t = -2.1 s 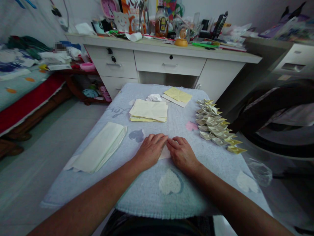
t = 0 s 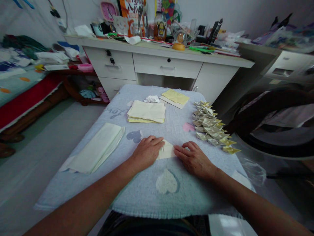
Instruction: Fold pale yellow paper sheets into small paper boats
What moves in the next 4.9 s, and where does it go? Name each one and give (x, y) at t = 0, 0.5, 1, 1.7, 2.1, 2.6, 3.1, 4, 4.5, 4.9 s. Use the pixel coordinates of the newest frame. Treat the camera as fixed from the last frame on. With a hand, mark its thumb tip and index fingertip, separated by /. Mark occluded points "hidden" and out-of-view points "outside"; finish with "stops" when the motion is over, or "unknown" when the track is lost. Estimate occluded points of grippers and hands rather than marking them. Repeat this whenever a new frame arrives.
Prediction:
left hand: (157, 150)/(166, 144) (157, 150)/(167, 140) (157, 149)/(162, 144) (157, 151)/(161, 147) (156, 152)/(161, 147) (158, 153)/(157, 155) (157, 151)/(158, 151) (158, 151)/(160, 152) (159, 154)/(160, 154) (157, 156)/(159, 154)
right hand: (181, 158)/(174, 153) (174, 156)/(172, 148) (168, 155)/(163, 149) (165, 157)/(163, 149) (167, 152)/(162, 145) (166, 149)/(160, 144) (166, 149)/(159, 143) stops

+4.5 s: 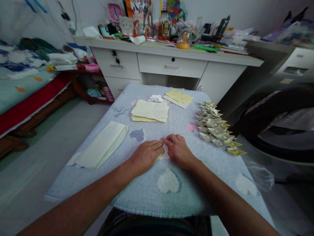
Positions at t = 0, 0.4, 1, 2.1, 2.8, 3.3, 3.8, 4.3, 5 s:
left hand: (161, 153)/(162, 153) (160, 155)/(162, 154) (150, 160)/(156, 158) (148, 157)/(160, 147) (158, 162)/(162, 154) (164, 160)/(165, 153) (163, 158)/(164, 155) stops
right hand: (170, 149)/(161, 140) (168, 148)/(161, 140) (169, 149)/(161, 140) (169, 150)/(161, 141) (169, 149)/(161, 140) (172, 160)/(169, 147) (171, 159)/(170, 153) unknown

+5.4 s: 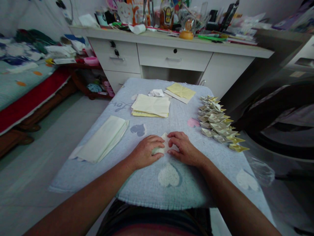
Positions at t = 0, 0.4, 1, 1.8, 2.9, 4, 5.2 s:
left hand: (162, 153)/(165, 149) (161, 148)/(164, 149) (161, 147)/(164, 150) (164, 147)/(164, 148) (158, 142)/(156, 145) (153, 153)/(160, 150) (158, 154)/(165, 149)
right hand: (169, 152)/(170, 148) (171, 148)/(169, 150) (172, 148)/(172, 149) (172, 146)/(171, 148) (175, 142)/(180, 145) (169, 155)/(164, 148) (184, 156)/(178, 147)

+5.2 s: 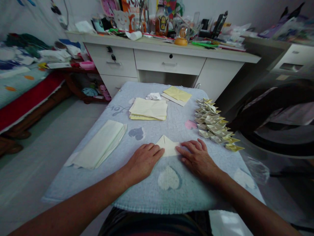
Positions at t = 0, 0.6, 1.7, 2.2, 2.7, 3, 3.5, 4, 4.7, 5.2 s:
pale yellow folded paper sheet: (167, 146) (169, 147) (170, 137) (179, 132) (167, 139) stops
left hand: (157, 158)/(163, 152) (163, 149)/(163, 151) (169, 144)/(168, 136) (167, 144)/(162, 131) (157, 146)/(162, 145) (153, 146)/(157, 146) (158, 147)/(158, 147) (157, 141)/(155, 143) (154, 141)/(152, 143) (154, 142)/(162, 137)
right hand: (183, 158)/(176, 149) (175, 147)/(176, 141) (172, 137)/(170, 133) (177, 135)/(176, 134) (172, 143)/(170, 141) (177, 145)/(172, 144) (174, 143)/(172, 144) (175, 139)/(175, 141) stops

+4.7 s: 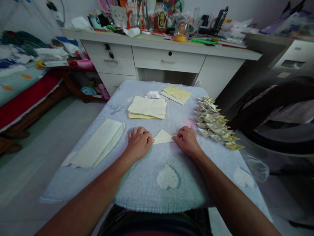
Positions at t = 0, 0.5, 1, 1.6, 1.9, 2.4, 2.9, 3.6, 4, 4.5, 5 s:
left hand: (153, 140)/(151, 142) (153, 141)/(162, 136) (157, 145)/(165, 143) (152, 142)/(160, 136) (150, 141)/(156, 134) (152, 142)/(157, 133) (151, 141)/(157, 133) (152, 141)/(157, 132) (148, 140)/(156, 132) (141, 136)/(147, 132) (164, 146)/(160, 132)
right hand: (174, 137)/(177, 140) (174, 138)/(177, 140) (175, 136)/(177, 138) (167, 150)/(161, 144) (156, 161)/(155, 144) (159, 160)/(158, 144) (176, 155)/(174, 142) (164, 147)/(162, 138) (161, 144)/(159, 138) (163, 137)/(162, 138) (166, 134)/(166, 134)

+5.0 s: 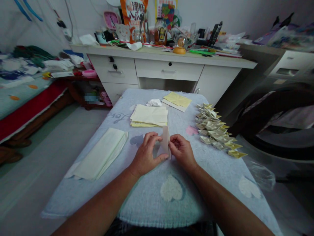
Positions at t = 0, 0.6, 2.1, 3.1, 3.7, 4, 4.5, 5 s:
pale yellow folded paper sheet: (166, 142) (168, 145) (167, 155) (161, 151) (161, 151) (162, 150) (164, 148) (161, 148)
left hand: (166, 155)/(163, 140) (164, 156)/(161, 134) (163, 143)/(165, 145) (160, 142)/(158, 144) (160, 142)/(159, 146) (160, 141)/(159, 142) (166, 150)/(156, 131) (160, 147)/(159, 142)
right hand: (169, 143)/(169, 143) (166, 147)/(165, 146) (163, 148)/(164, 147) (166, 145)/(167, 149) (164, 146)/(166, 150) (165, 145)/(165, 148) (167, 140)/(168, 143) (166, 148)/(161, 142)

